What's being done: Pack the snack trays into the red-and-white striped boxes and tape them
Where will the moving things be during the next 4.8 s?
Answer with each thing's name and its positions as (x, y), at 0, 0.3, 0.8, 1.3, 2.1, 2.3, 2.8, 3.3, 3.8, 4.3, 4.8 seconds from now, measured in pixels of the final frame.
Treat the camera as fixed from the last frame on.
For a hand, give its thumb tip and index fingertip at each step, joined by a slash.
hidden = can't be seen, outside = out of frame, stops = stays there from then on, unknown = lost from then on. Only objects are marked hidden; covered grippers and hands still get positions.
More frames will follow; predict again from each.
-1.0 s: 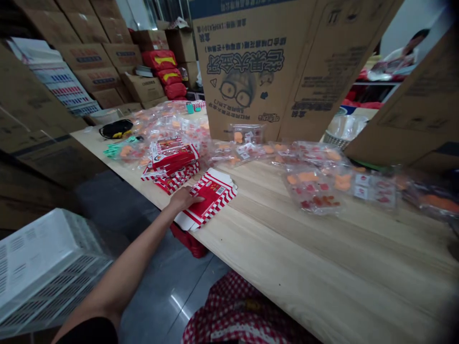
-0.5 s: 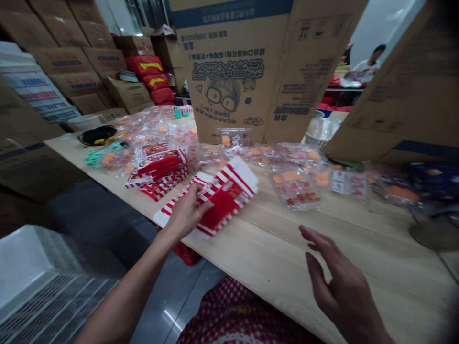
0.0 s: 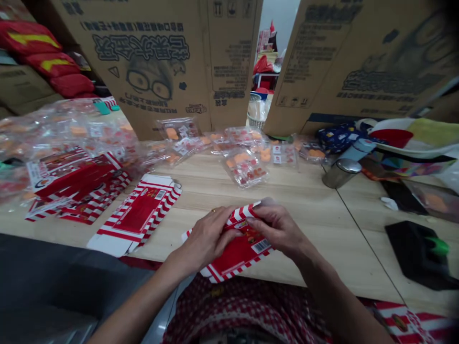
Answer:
red-and-white striped box: (235, 245) (242, 214) (254, 224) (253, 216) (249, 214) (249, 225) (234, 182) (255, 198) (255, 217) (251, 258) (255, 262)
left hand: (239, 232)/(243, 210) (231, 203)/(233, 196) (240, 211)/(243, 206) (242, 212)/(236, 201) (238, 213)/(234, 188) (244, 226)/(246, 197) (223, 191)/(226, 191) (239, 213)/(240, 204) (235, 216)/(235, 222) (236, 212)/(241, 211) (243, 216)/(246, 212)
right hand: (245, 222)/(246, 235) (299, 189)/(285, 186) (266, 187)/(261, 194) unknown

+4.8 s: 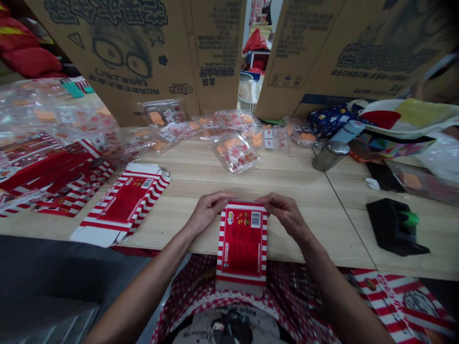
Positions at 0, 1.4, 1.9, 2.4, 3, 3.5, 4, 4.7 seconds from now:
red-and-white striped box: (242, 245) hidden hidden (250, 193) (251, 193) (253, 191) (212, 208) (212, 211)
black tape dispenser: (394, 226) (422, 219) (396, 215) (390, 214) stops
right hand: (263, 206)/(258, 204) (407, 212)/(402, 203) (402, 220)/(395, 221) (377, 228)/(376, 233) (268, 190)/(273, 165) (255, 193)/(271, 163) (261, 168)/(257, 159) unknown

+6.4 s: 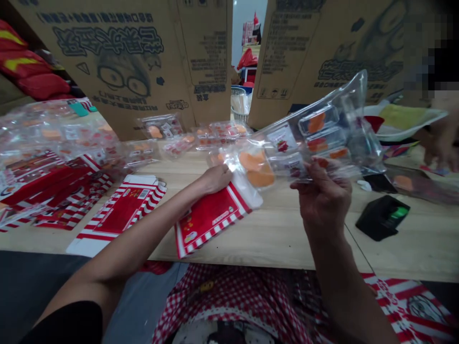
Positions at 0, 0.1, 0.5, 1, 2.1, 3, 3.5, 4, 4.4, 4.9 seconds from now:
red-and-white striped box: (214, 214) (217, 226) (223, 265) (221, 270) (217, 265) (223, 276) (221, 276) (218, 273) (220, 235) (228, 200)
clear wrapped snack tray: (298, 148) (288, 147) (253, 181) (237, 187) (261, 135) (242, 190) (225, 196) (214, 220) hidden hidden
clear wrapped snack tray: (294, 151) (285, 150) (248, 184) (229, 190) (258, 139) (234, 194) (215, 201) (201, 222) hidden hidden
left hand: (232, 177)/(232, 180) (228, 178)/(233, 186) (212, 209)/(211, 203) (212, 223)/(210, 221) (200, 238)/(206, 234) (202, 235)/(203, 217) (201, 235)/(195, 227) (197, 237)/(200, 208) (201, 213)/(193, 209) (209, 202)/(211, 189)
right hand: (312, 164)/(317, 160) (302, 165)/(307, 162) (269, 184)/(270, 181) (249, 185)/(248, 180) (279, 150)/(285, 140) (265, 191)/(261, 184) (254, 185)/(244, 165) (233, 228)/(224, 231) (236, 214)/(219, 208) (261, 195)/(251, 177)

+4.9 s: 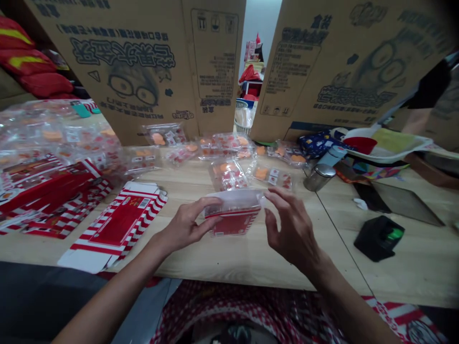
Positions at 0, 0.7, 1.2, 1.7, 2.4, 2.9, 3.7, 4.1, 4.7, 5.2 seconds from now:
red-and-white striped box: (232, 214) (234, 211) (234, 206) (230, 205) (224, 211) (222, 212) (227, 213) (230, 217) (274, 221) (272, 219)
black tape dispenser: (378, 238) (378, 238) (378, 238) (378, 238) (378, 238) (378, 238) (378, 238) (378, 238) (394, 234) (391, 234)
left hand: (217, 218)/(221, 206) (220, 212)/(230, 199) (219, 206)/(224, 197) (213, 203)/(218, 199) (211, 209)/(223, 205) (216, 198)/(220, 190) (215, 204)/(222, 201) (221, 215)/(233, 206) (266, 204)/(272, 202) (263, 204)/(270, 200)
right hand: (269, 214)/(261, 197) (258, 215)/(246, 202) (260, 208)/(251, 194) (255, 205)/(249, 203) (251, 215)/(237, 203) (240, 202)/(225, 196) (253, 212)/(239, 203) (255, 214)/(242, 210) (397, 238)/(398, 237) (398, 242)/(391, 243)

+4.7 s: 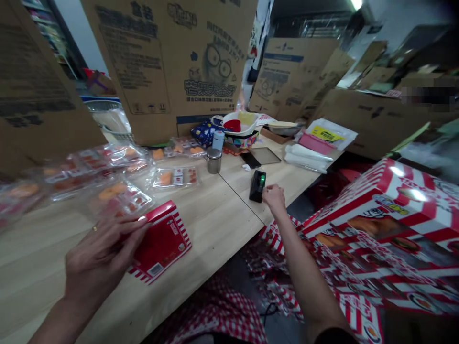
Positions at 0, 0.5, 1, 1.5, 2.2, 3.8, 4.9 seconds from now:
red-and-white striped box: (158, 244) (156, 241) (159, 245) (147, 256) (151, 246) hidden hidden
left hand: (142, 231)/(145, 225) (141, 232)/(144, 224) (145, 241)/(151, 234) (143, 267)/(139, 252) (149, 241)/(155, 239) outside outside

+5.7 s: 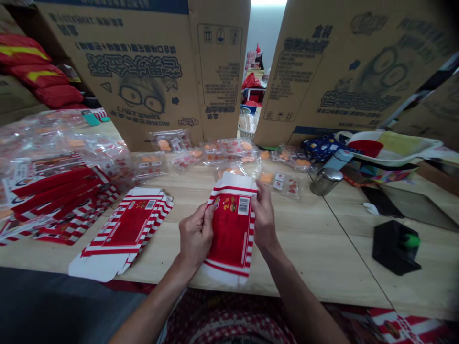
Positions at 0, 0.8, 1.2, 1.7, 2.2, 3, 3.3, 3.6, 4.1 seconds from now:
red-and-white striped box: (231, 229) (231, 223) (236, 229) (245, 202) (245, 206) (236, 255) (238, 261) (239, 264) (237, 271)
left hand: (212, 209)/(219, 209) (223, 221)/(216, 204) (225, 229)/(229, 206) (223, 210)/(230, 207) (232, 217)/(234, 221) (223, 215)/(225, 209) (230, 213)/(227, 203) (233, 222)/(234, 219) (232, 229)/(234, 227)

